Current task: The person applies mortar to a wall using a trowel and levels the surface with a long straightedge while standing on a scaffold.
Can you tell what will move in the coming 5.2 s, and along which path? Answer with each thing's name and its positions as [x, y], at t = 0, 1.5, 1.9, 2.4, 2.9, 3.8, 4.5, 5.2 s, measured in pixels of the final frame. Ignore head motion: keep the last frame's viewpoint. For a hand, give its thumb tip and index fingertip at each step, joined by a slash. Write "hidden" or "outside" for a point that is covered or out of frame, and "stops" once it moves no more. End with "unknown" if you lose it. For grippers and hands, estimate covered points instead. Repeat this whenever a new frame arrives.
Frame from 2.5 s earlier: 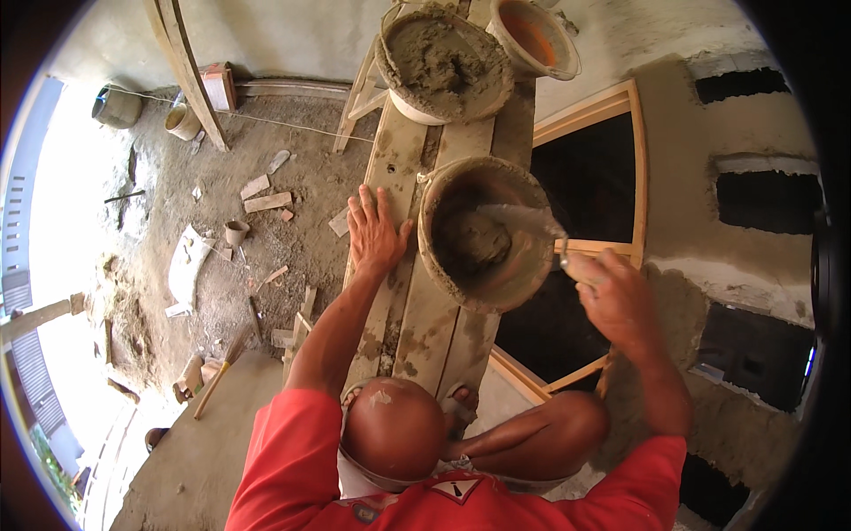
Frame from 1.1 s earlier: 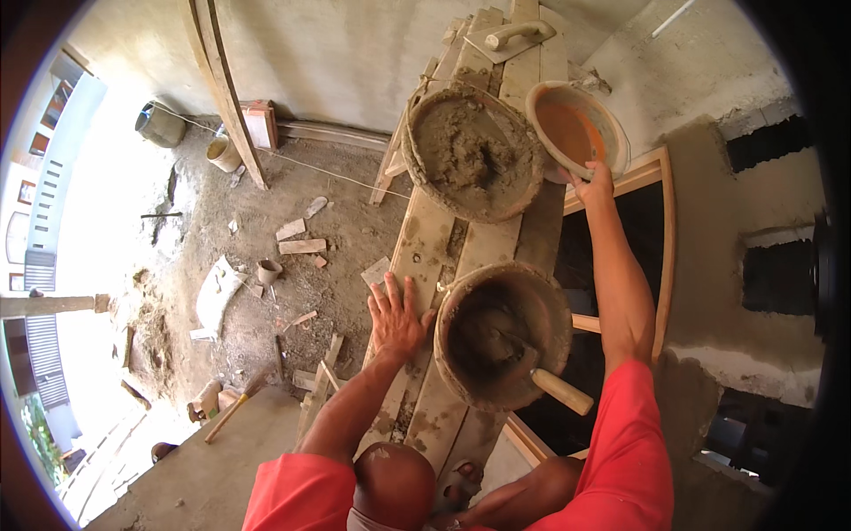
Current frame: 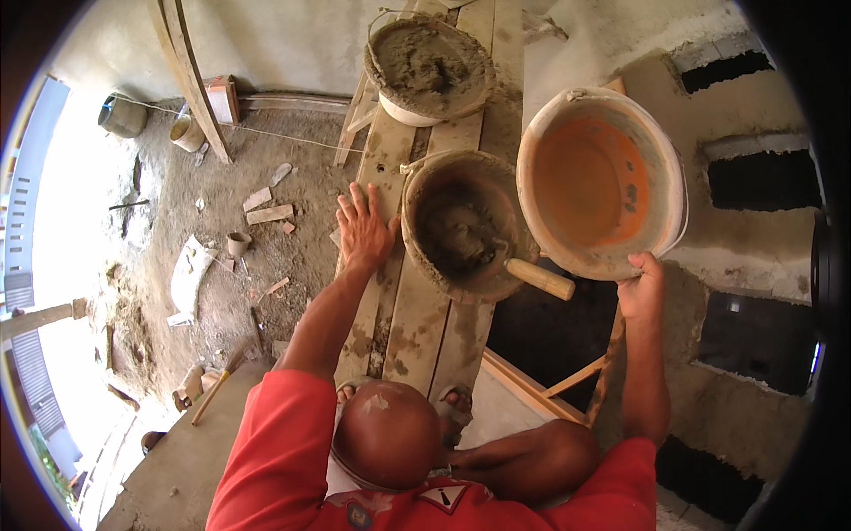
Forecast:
wooden-handled trowel: [509, 264] [509, 264] [509, 264] [509, 264] [509, 264] [509, 264] [509, 264] [493, 245]
orange water bucket: [601, 183] [581, 199] [580, 195] [586, 181] [591, 168] [510, 39] [489, 30] [489, 30]
right hand: [635, 256]/[633, 233] [637, 275]/[644, 242] [638, 273]/[646, 239] unknown

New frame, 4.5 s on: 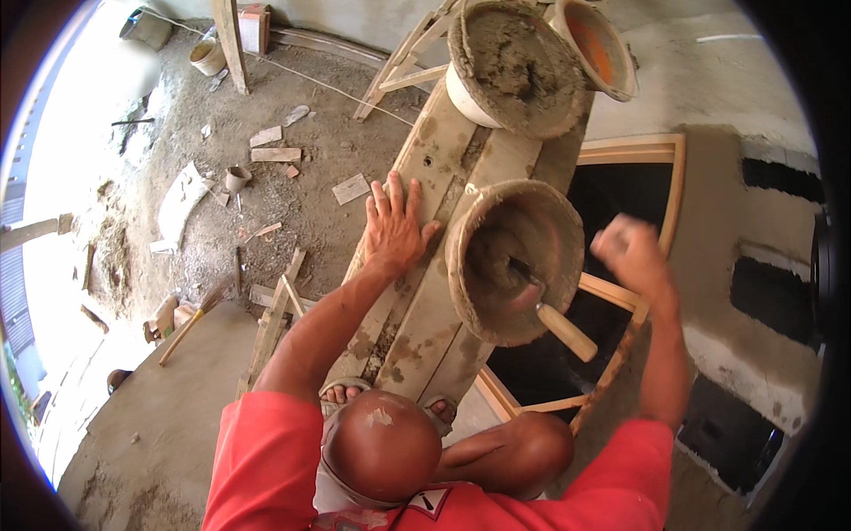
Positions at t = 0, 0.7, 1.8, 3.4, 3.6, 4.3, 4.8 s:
wooden-handled trowel: [540, 304] [532, 285] [503, 320] [505, 319] [509, 356] [504, 285] [518, 322]
mortar-coated mixing bucket: [516, 262] [518, 260] [476, 320] [480, 310] [476, 311] [483, 324] [479, 324]
left hand: [431, 223]/[409, 180] [492, 299]/[459, 249] [445, 340]/[390, 287] [435, 328]/[418, 273] [430, 325]/[415, 276] [441, 339]/[428, 287] [436, 338]/[422, 291]
right hand: [591, 234]/[600, 237] [547, 319]/[553, 307] [520, 358]/[527, 346] [528, 339]/[529, 327] [532, 374]/[541, 363] [522, 293]/[526, 290] [519, 334]/[534, 328]

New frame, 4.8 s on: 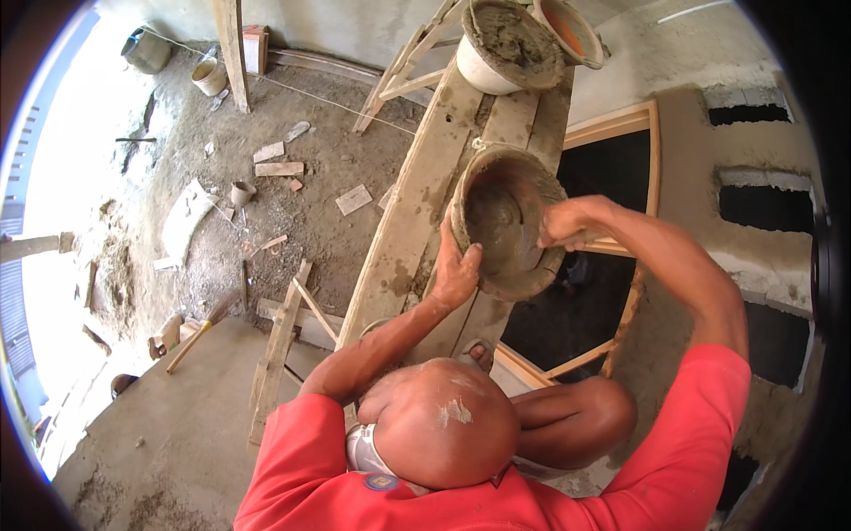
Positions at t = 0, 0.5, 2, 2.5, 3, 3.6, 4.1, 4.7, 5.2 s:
wooden-handled trowel: [539, 239] [529, 248] [527, 233] [536, 209] [520, 217] [530, 233] [520, 241] [556, 196] [533, 249]
right hand: [542, 243]/[553, 242] [534, 255]/[536, 260] [552, 255]/[553, 251] [557, 228]/[558, 226] [540, 221]/[539, 216] [541, 241]/[542, 239] [545, 263]/[548, 257] [563, 215]/[567, 213] [547, 260]/[551, 258]

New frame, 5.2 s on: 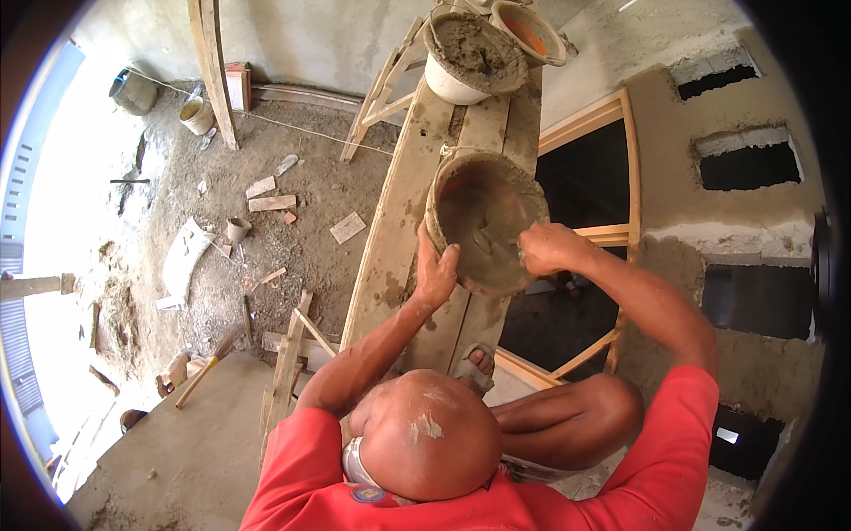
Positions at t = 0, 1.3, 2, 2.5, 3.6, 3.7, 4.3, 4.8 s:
wooden-handled trowel: [517, 247] [506, 248] [503, 241] [508, 204] [502, 219] [491, 230] [490, 221] [513, 191]
left hand: [452, 248]/[434, 214] [447, 248]/[421, 224] [444, 239]/[440, 225] [430, 233]/[432, 225] [446, 232]/[443, 242] [439, 231]/[438, 240] [432, 236]/[438, 238] [432, 238]/[437, 238]
right hand: [532, 255]/[537, 254] [525, 269]/[530, 265] [522, 271]/[526, 269] [508, 225]/[511, 227] [506, 254]/[508, 250] [501, 263]/[505, 260] [502, 248]/[506, 245] [519, 220]/[527, 222]

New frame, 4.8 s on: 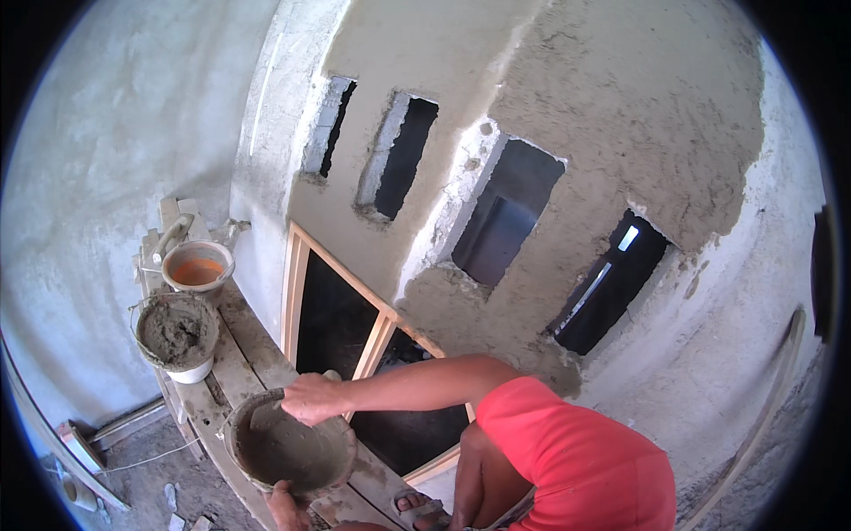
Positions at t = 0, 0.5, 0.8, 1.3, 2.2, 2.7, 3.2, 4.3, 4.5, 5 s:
wooden-handled trowel: [282, 408] [313, 453] [297, 423] [301, 461] [289, 405] [299, 435] [301, 422] [217, 297] [210, 312] [206, 332]
left hand: [285, 480]/[288, 476] [284, 482]/[287, 476] [291, 483]/[285, 472] [283, 482]/[289, 477] [292, 483]/[292, 475] [301, 476]/[300, 468] [289, 475]/[292, 468] [300, 485]/[288, 476] stops
right hand: [306, 420]/[312, 415] [338, 448]/[339, 443] [315, 428]/[316, 422] [328, 458]/[327, 455] [307, 407]/[311, 404] [325, 434]/[329, 426] [315, 427]/[317, 421] [231, 300]/[235, 293] [216, 312]/[225, 309] [202, 331]/[212, 334]

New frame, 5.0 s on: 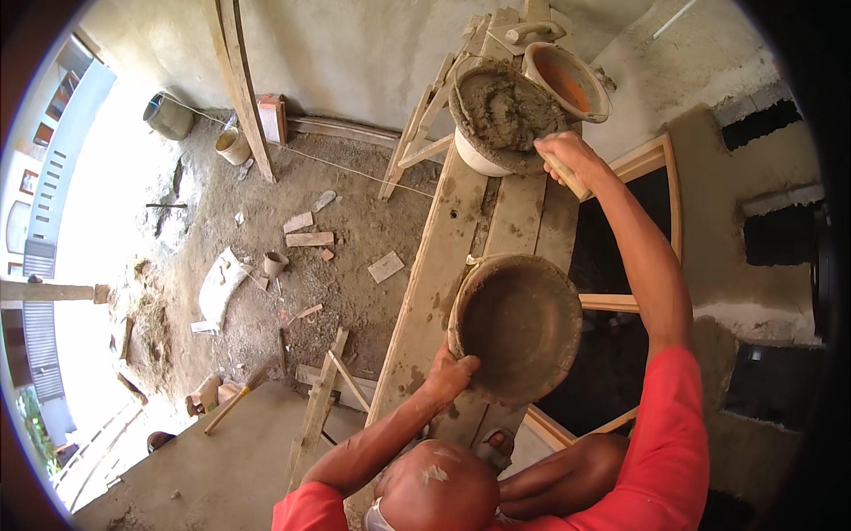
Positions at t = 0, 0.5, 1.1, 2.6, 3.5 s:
wooden-handled trowel: [539, 146] [559, 144] [577, 322] [528, 349] [543, 323]
left hand: [476, 359]/[474, 333] [477, 359]/[474, 335] [474, 347]/[478, 334] [467, 338]/[473, 339] [461, 339]/[465, 337]
right hand: [537, 143]/[541, 154] [564, 147]/[562, 154] [606, 331]/[593, 318] [548, 377]/[548, 366] [550, 353]/[554, 348]

